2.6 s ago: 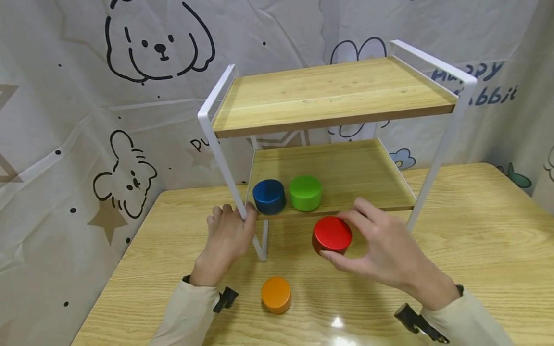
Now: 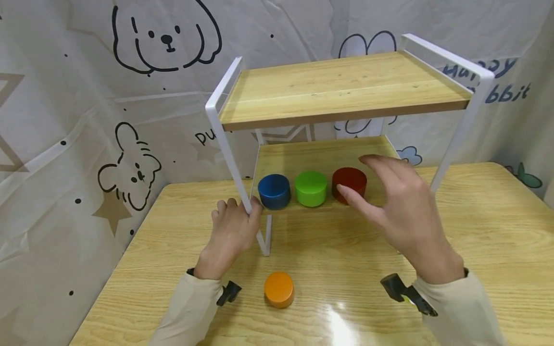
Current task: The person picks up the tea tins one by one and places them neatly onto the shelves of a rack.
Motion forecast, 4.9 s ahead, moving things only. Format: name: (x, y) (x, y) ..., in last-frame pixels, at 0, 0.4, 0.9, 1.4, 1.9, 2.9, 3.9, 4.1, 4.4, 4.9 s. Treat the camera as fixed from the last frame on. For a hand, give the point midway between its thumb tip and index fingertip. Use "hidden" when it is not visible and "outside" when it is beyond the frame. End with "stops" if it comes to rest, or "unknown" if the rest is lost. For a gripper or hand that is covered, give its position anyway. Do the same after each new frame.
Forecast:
orange round tea tin: (279, 289) (279, 289) (279, 289) (278, 289) (280, 287) (295, 275) (298, 266) (298, 267) (306, 260) (342, 246)
right hand: (349, 177) (308, 207) (261, 263) (268, 288) (277, 285) (291, 274) (294, 267) (295, 269) (302, 262) (334, 248)

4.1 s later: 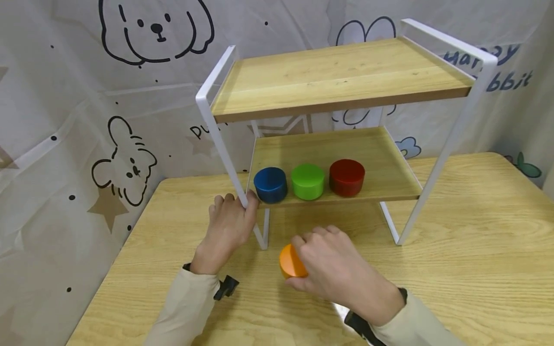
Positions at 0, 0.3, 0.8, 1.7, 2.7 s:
orange round tea tin: (295, 261) (303, 255) (339, 240) (403, 213) (389, 178)
right hand: (292, 264) (299, 257) (331, 243) (391, 218) (385, 188)

